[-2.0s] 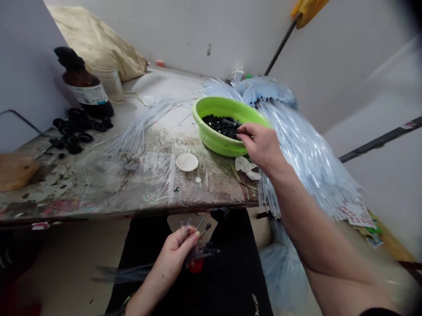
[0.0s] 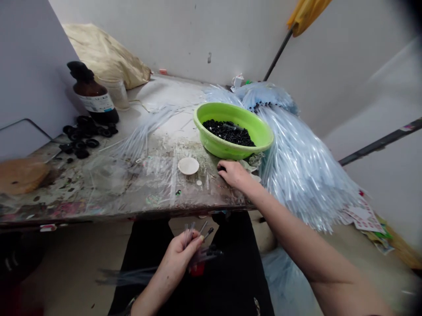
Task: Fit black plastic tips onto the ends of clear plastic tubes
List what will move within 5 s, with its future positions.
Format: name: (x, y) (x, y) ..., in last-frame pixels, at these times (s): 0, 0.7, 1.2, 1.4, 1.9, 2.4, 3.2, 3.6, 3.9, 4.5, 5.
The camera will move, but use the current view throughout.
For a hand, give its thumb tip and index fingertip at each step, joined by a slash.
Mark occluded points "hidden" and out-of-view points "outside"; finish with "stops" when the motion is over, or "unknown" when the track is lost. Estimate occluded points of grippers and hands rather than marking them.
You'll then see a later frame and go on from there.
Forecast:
bundle of clear plastic tubes: (194, 255) (194, 253) (193, 250) (193, 251) (191, 246) (189, 236) (177, 223) (174, 224) (173, 224) (176, 223) (180, 225)
small black plastic tip: hidden hidden (228, 177) (227, 176) (237, 175) (232, 176) (196, 166) (189, 168) (188, 164) (187, 155) (195, 171)
left hand: (206, 236)/(199, 247) (205, 235)/(199, 245) (204, 233)/(198, 245) (203, 234)/(196, 244) (202, 229)/(196, 237) (200, 220)/(194, 228) (185, 207)/(182, 216) (184, 206)/(181, 215) (183, 206)/(180, 215) (186, 206)/(183, 215) (188, 207)/(188, 216)
right hand: (221, 173)/(217, 172) (233, 169)/(226, 165) (231, 178)/(230, 177) (230, 178)/(229, 178) (239, 176)/(241, 175) (232, 178)/(234, 179) (199, 166)/(198, 170) (190, 166)/(191, 170) (189, 165)/(190, 168) (190, 153)/(189, 158) (197, 173)/(199, 176)

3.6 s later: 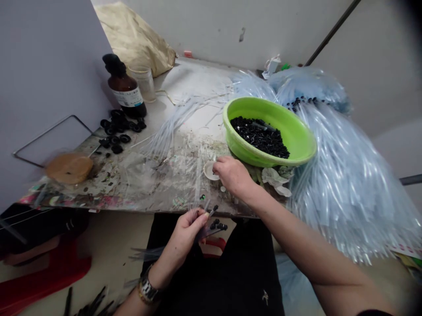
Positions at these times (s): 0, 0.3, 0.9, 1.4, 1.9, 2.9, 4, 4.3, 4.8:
bundle of clear plastic tubes: (200, 232) (200, 232) (202, 231) (206, 233) (210, 237) (213, 242) (217, 249) stops
small black plastic tip: (214, 172) (215, 169) (216, 162) (225, 182) (231, 202) (233, 214) (236, 225) stops
left hand: (210, 215)/(206, 222) (210, 216)/(206, 222) (212, 216)/(209, 223) (214, 217)/(212, 223) (218, 223)/(218, 227) (223, 226)/(227, 226) (230, 231)/(232, 237) (230, 232)/(230, 241) (231, 233)/(230, 239)
right hand: (216, 171)/(216, 174) (214, 169)/(214, 171) (219, 161)/(218, 165) (226, 184)/(229, 189) (234, 204)/(238, 210) (238, 213)/(242, 221) (241, 222)/(245, 229) stops

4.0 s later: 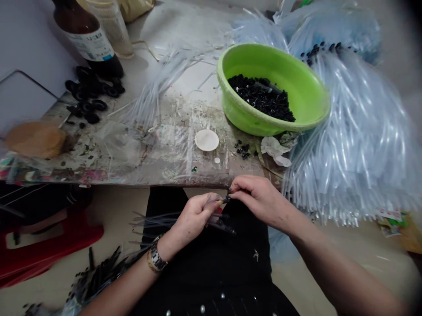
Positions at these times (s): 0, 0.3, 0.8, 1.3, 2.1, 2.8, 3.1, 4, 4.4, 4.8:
bundle of clear plastic tubes: (208, 219) (209, 219) (209, 219) (209, 220) (211, 226) (211, 225) (212, 225) (214, 224) (209, 222) (212, 227)
small black plastic tip: (228, 196) (227, 197) (228, 197) (229, 195) (230, 201) (233, 200) (233, 199) (231, 198) (228, 204) hidden
left hand: (221, 202)/(224, 207) (221, 202)/(221, 211) (223, 203)/(221, 209) (223, 202)/(221, 209) (225, 206)/(222, 215) (227, 205)/(218, 217) (227, 206)/(220, 217) (230, 206)/(224, 215) (225, 206)/(225, 207) (229, 212)/(228, 219)
right hand: (233, 193)/(237, 199) (232, 195)/(235, 201) (232, 195)/(237, 200) (232, 195)/(237, 199) (233, 201)/(241, 208) (238, 190)/(237, 197) (235, 194)/(235, 201) (232, 192)/(232, 200) (232, 202)/(236, 209) (226, 200)/(226, 199)

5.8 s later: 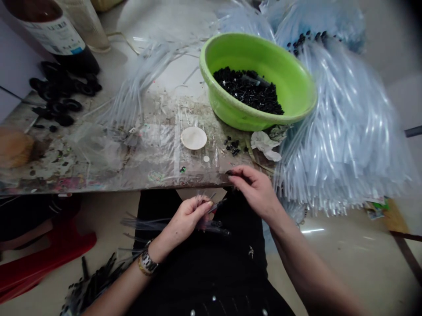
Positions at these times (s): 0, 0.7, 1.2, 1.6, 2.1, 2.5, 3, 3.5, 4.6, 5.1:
bundle of clear plastic tubes: (200, 223) (199, 220) (195, 217) (192, 216) (194, 216) (193, 217) (193, 217) (191, 213) (187, 210) (193, 221)
small black plastic tip: hidden (236, 151) (221, 142) (196, 135) (190, 139) (189, 139) (220, 143) (249, 178) (241, 205) (212, 240)
left hand: (212, 204)/(210, 213) (210, 201)/(211, 205) (205, 196)/(202, 198) (203, 196)/(201, 201) (205, 197)/(202, 202) (203, 197)/(201, 203) (203, 197)/(202, 202) (197, 201)/(199, 204) (195, 201)/(195, 206) (205, 207)/(203, 212)
right hand: (231, 178)/(229, 177) (239, 155)/(236, 155) (225, 146)/(222, 148) (201, 135)/(198, 141) (194, 136)/(193, 139) (194, 137)/(193, 141) (223, 145)/(225, 146) (250, 181)/(254, 180) (241, 209)/(245, 210) (214, 239)/(214, 245)

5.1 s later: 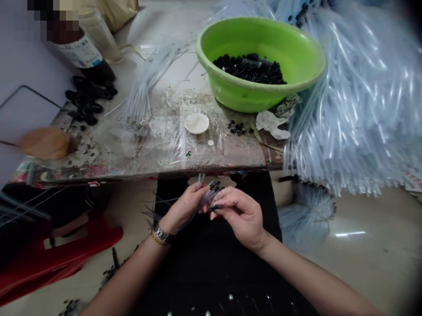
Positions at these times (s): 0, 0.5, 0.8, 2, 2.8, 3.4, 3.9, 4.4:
bundle of clear plastic tubes: (200, 202) (199, 205) (195, 204) (206, 211) (211, 214) (213, 216) stops
small black plastic tip: (214, 208) (243, 178) (247, 169) (226, 182) (231, 190) (229, 199) (229, 203) (227, 204)
left hand: (212, 189)/(210, 194) (207, 192)/(207, 195) (200, 191)/(201, 194) (216, 197)/(214, 203) (220, 200)/(217, 207) (222, 201)/(222, 210) (223, 204)/(219, 217) (222, 202)/(215, 216)
right hand: (217, 209)/(215, 211) (242, 179)/(247, 182) (248, 171)/(253, 174) (227, 185)/(231, 187) (236, 190)/(239, 196) (237, 195)/(240, 203) (240, 199)/(239, 208) (236, 201)/(236, 209)

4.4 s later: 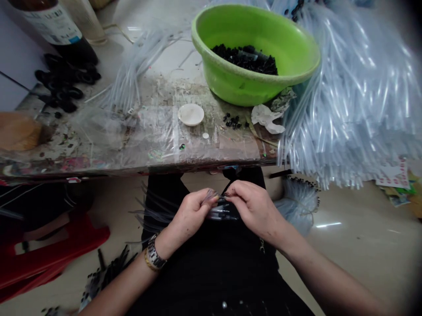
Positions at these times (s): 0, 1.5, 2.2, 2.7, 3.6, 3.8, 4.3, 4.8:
left hand: (217, 197)/(210, 211) (221, 198)/(217, 211) (220, 197)/(218, 208) (225, 202)/(224, 209) (223, 201)/(220, 206) (223, 202)/(222, 205) (216, 193)/(214, 203) (215, 192)/(211, 205)
right hand: (231, 195)/(232, 203) (232, 192)/(232, 197) (229, 193)/(234, 200) (227, 192)/(231, 200) (221, 186)/(222, 192) (222, 187)/(223, 193) (221, 184)/(223, 191) (254, 129)/(250, 130)

